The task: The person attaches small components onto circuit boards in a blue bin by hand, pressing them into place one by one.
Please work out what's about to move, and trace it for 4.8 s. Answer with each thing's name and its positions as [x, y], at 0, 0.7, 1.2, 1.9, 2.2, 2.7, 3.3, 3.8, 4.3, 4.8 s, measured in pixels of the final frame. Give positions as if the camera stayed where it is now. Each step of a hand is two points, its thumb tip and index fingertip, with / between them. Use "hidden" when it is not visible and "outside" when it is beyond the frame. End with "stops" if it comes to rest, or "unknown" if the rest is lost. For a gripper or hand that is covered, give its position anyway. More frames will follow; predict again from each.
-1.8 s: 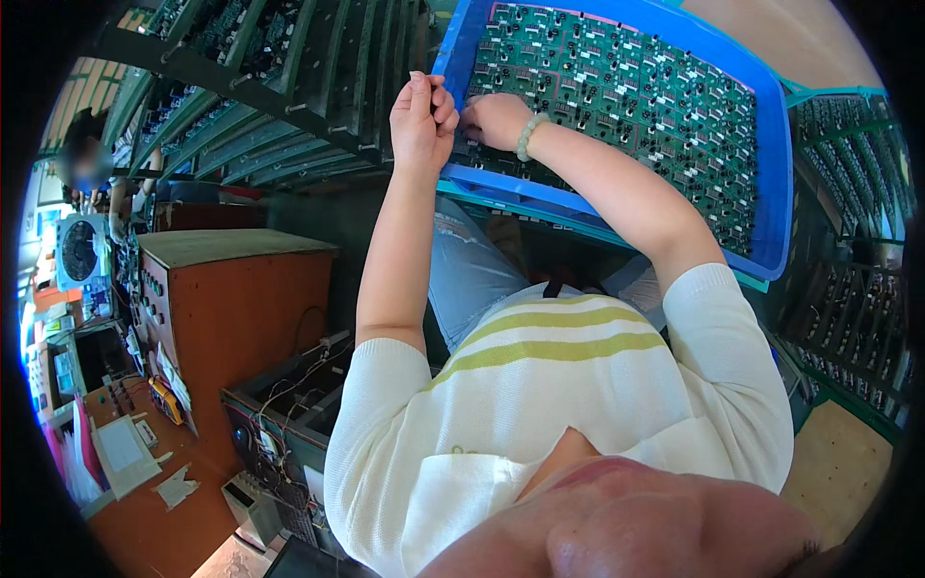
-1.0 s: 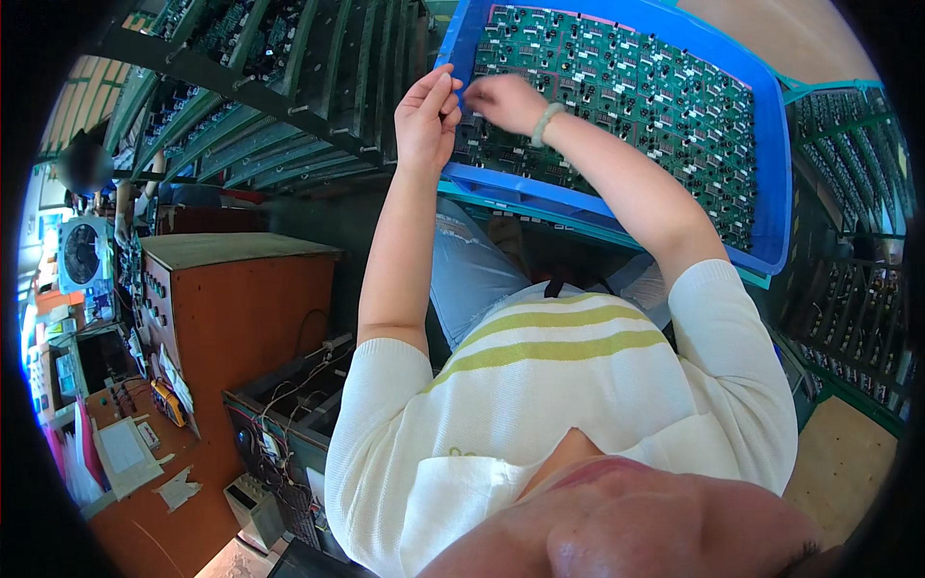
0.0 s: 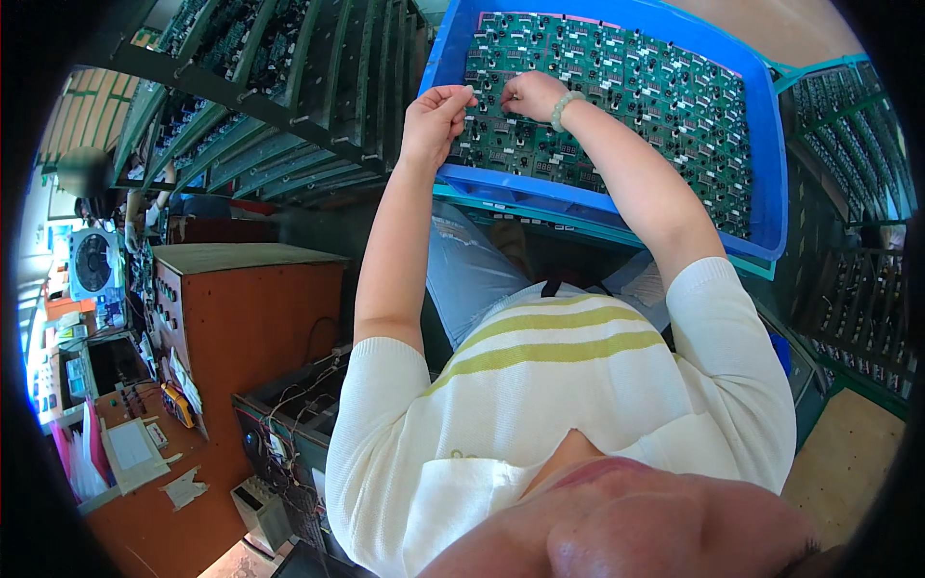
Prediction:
small white component: [470, 88] [473, 88] [486, 70] [522, 104] hidden hidden hidden hidden hidden hidden
small white component: hidden hidden hidden [480, 74] [479, 77] [484, 67] [499, 68] [508, 83] hidden hidden
left hand: [467, 92]/[471, 88] [473, 92]/[472, 102] [481, 64]/[492, 76] [463, 78]/[478, 79] [468, 74]/[481, 78] [482, 70]/[488, 73] [473, 50]/[476, 56] [494, 87]/[479, 88] [483, 94]/[475, 92] [485, 94]/[473, 95]
right hand: [509, 109]/[508, 105] [491, 87]/[486, 85] [497, 72]/[496, 71] [526, 107]/[525, 103] [532, 106]/[525, 104] [492, 74]/[486, 70] [503, 71]/[505, 68] [511, 89]/[510, 88] [514, 92]/[513, 88] [518, 93]/[512, 92]

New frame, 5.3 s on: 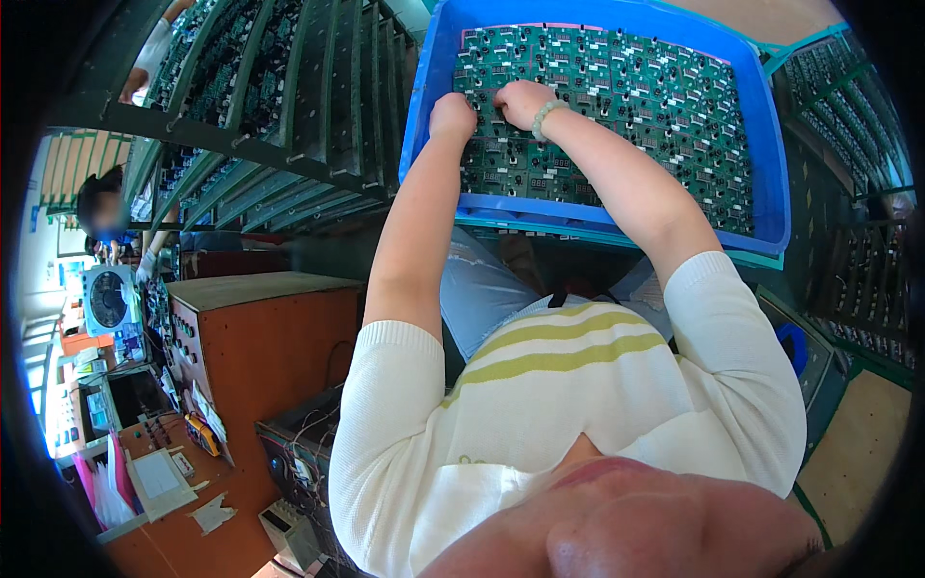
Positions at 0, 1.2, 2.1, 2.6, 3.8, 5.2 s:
left hand: [469, 111]/[469, 111] [464, 78]/[468, 81] [479, 84]/[481, 87] [509, 101]/[495, 101] [520, 97]/[515, 98] [475, 71]/[481, 76]
right hand: [512, 111]/[501, 108] [515, 60]/[510, 64] [509, 84]/[511, 78] [516, 83]/[513, 77] [529, 89]/[523, 89] [515, 57]/[515, 58]

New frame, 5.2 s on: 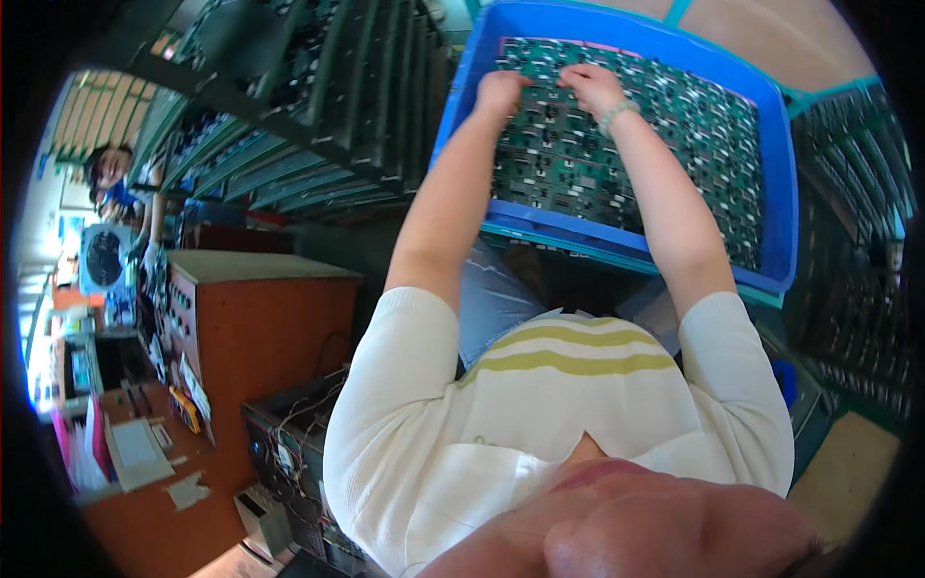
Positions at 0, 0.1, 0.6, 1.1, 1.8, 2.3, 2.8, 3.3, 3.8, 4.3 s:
left hand: [519, 80]/[523, 86] [517, 77]/[527, 80] [525, 73]/[523, 73] [509, 64]/[495, 68] [507, 86]/[499, 82] [505, 107]/[502, 105] [529, 79]/[521, 93] [492, 79]/[501, 81] [462, 65]/[479, 72] [480, 75]/[483, 71]
right hand: [562, 73]/[561, 74] [565, 78]/[567, 78] [544, 97]/[545, 91] [517, 103]/[526, 100] [523, 104]/[528, 103] [550, 89]/[546, 90] [537, 95]/[538, 89] [526, 97]/[523, 94] [524, 113]/[520, 107] [525, 108]/[522, 108]

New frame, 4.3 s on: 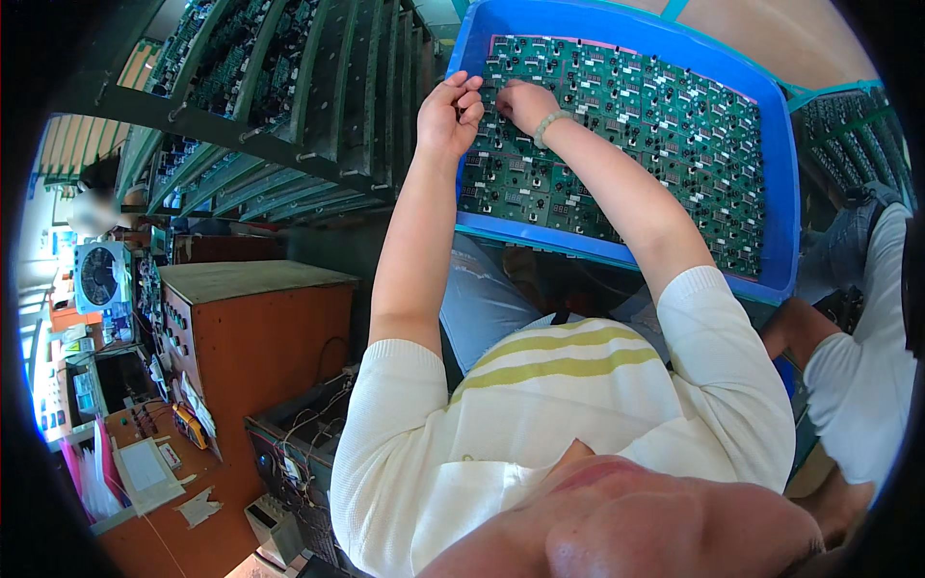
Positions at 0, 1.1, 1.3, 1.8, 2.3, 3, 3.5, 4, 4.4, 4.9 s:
left hand: [461, 80]/[464, 75] [442, 66]/[462, 73] [443, 65]/[463, 71] [445, 67]/[460, 68] [448, 68]/[462, 68] [467, 73]/[471, 71] [486, 105]/[486, 99] [484, 136]/[484, 137] stops
right hand: [510, 109]/[507, 109] [495, 78]/[487, 81] [492, 87]/[484, 89] [483, 100]/[487, 102] [486, 118]/[493, 114] [495, 79]/[489, 81] [495, 119]/[493, 111] [497, 128]/[496, 122] stops

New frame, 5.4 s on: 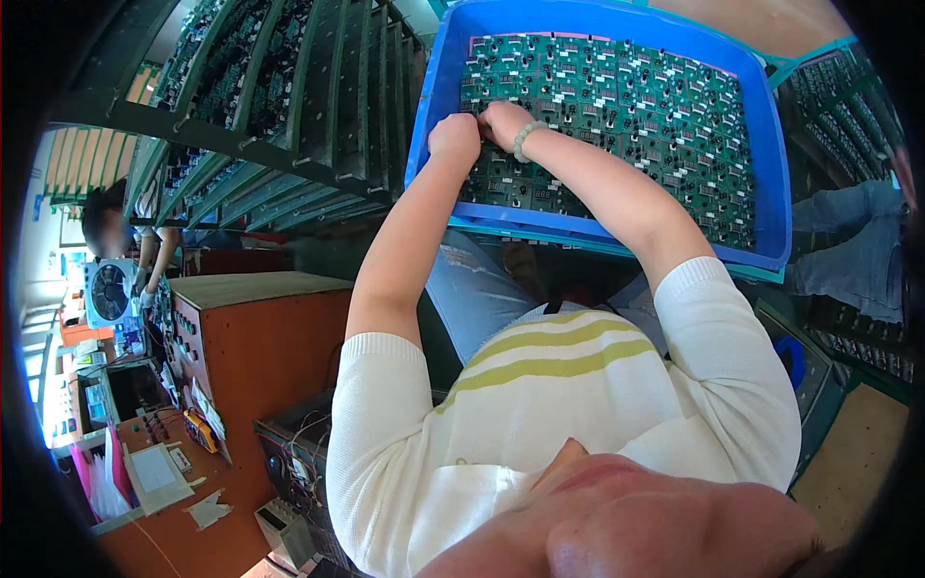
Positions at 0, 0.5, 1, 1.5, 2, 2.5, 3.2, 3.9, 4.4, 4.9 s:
left hand: [470, 132]/[468, 135] [467, 142]/[465, 132] [470, 145]/[468, 113] [472, 145]/[461, 113] [473, 143]/[460, 114] [485, 85]/[487, 78] [507, 82]/[517, 87] [529, 100]/[544, 81] [529, 106]/[541, 94] [522, 83]/[525, 72]
right hand: [489, 130]/[483, 130] [493, 131]/[481, 129] [492, 132]/[481, 126] [496, 126]/[489, 116] [505, 129]/[507, 128] [557, 100]/[552, 87] [568, 95]/[558, 82] [611, 95]/[612, 95] [614, 96]/[612, 96] [607, 77]/[608, 77]

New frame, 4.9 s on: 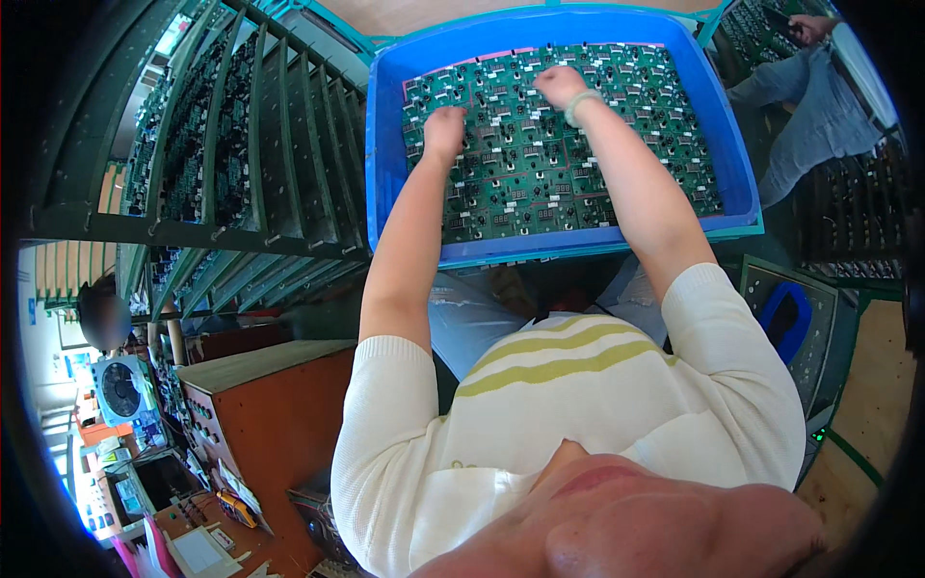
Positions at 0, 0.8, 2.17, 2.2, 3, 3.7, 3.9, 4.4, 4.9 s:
small white component: hidden hidden [488, 95] [485, 97] [494, 111] [493, 114] hidden hidden hidden
left hand: [458, 115]/[460, 104] [470, 86]/[480, 87] [483, 88]/[485, 93] [483, 89]/[485, 93] [496, 109]/[489, 109] [491, 117]/[491, 114] [489, 117]/[490, 114] [465, 85]/[472, 87] [477, 90]/[478, 90]
right hand: [538, 86]/[539, 86] [534, 72]/[528, 76] [528, 95]/[529, 95] [527, 97]/[529, 97] [534, 105]/[532, 104] [536, 106]/[531, 105] [536, 106]/[531, 105] [537, 59]/[534, 60] [532, 88]/[528, 85]

